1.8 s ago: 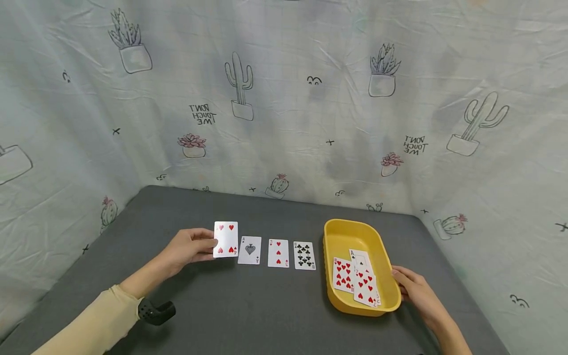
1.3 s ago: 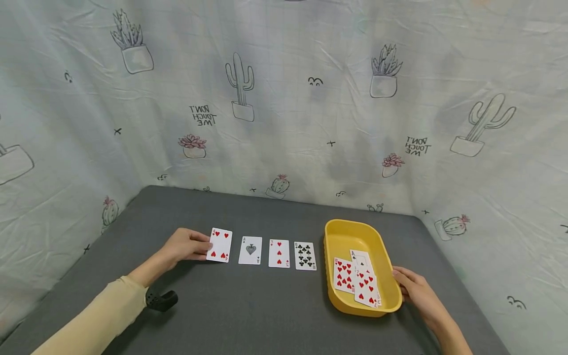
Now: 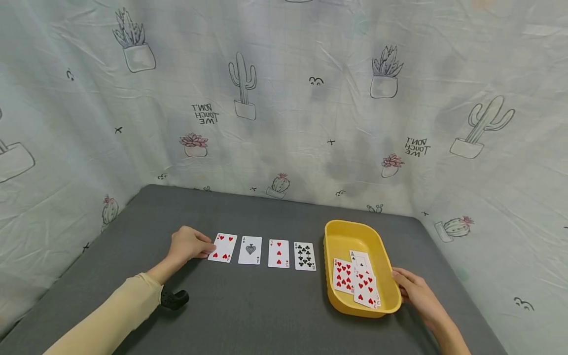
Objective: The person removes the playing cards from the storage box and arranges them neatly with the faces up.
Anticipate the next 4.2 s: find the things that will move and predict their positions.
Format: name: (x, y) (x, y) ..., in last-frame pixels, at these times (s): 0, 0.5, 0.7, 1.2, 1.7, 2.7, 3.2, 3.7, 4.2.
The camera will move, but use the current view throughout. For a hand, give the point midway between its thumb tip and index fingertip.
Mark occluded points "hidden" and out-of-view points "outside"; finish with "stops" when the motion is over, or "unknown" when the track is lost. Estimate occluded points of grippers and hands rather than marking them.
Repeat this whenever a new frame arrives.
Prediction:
seven of hearts card: (365, 288) (365, 288) (365, 288) (365, 288) (365, 288) (371, 291) (374, 289) (377, 287) (377, 284)
left hand: (208, 247) (210, 247) (227, 244) (317, 254) (358, 268) (362, 274) (360, 274) (367, 284) (369, 277)

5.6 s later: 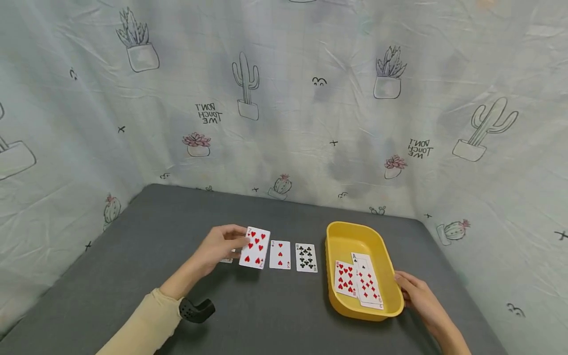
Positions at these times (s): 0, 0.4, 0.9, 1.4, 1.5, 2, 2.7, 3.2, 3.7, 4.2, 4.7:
seven of hearts card: (255, 248) (205, 233) (197, 239) (196, 241) (196, 242) stops
left hand: (245, 238) (195, 224) (187, 232) (185, 234) (185, 235) (185, 235) (189, 231) (214, 232) (276, 251) (348, 260) (353, 262)

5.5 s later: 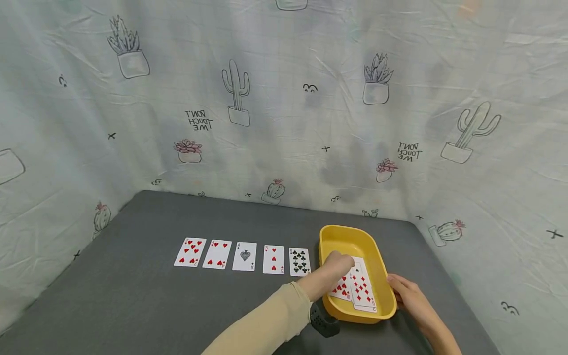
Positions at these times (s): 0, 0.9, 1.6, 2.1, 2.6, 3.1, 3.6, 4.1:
nine of hearts card: (342, 287) (355, 297) (359, 296) (363, 296) (366, 297) (369, 294) (325, 261) (230, 251)
left hand: (348, 264) (353, 269) (357, 277) (356, 277) (357, 277) (363, 291) (315, 259) (219, 248)

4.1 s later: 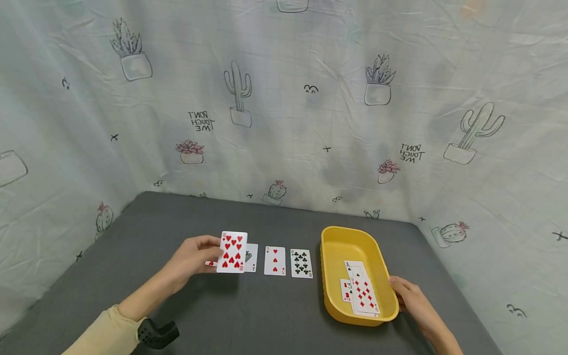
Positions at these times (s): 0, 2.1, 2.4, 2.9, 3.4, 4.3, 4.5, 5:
nine of hearts card: (232, 251) (162, 248) stops
left hand: (220, 249) (164, 235) (241, 253) (330, 268) (353, 271) (354, 276) (359, 287) (361, 294)

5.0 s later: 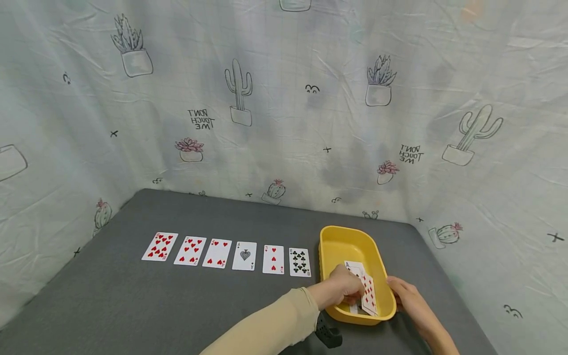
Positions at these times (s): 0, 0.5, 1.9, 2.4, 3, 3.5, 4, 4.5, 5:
two of clubs card: hidden hidden (298, 282) (301, 300) (303, 302) (302, 301) (301, 301) (300, 305) (301, 306)
left hand: (362, 295) (361, 294) (290, 279) (291, 296) (291, 298) (290, 299) stops

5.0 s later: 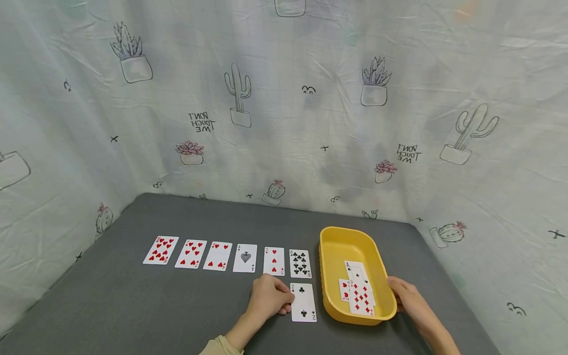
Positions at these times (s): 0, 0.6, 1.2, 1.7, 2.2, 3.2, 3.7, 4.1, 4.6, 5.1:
ten of diamonds card: (361, 298) (361, 298) (361, 298) (361, 298) (361, 298) (368, 299) (370, 298) (369, 297) (368, 291) (364, 275)
red hearts card: (344, 290) (344, 290) (344, 290) (344, 290) (344, 290) hidden hidden hidden (371, 310) (367, 300)
left hand: (288, 300) (290, 288) (329, 270) (351, 273) (357, 281) (356, 288) (361, 296) (363, 297) (361, 296) (356, 278)

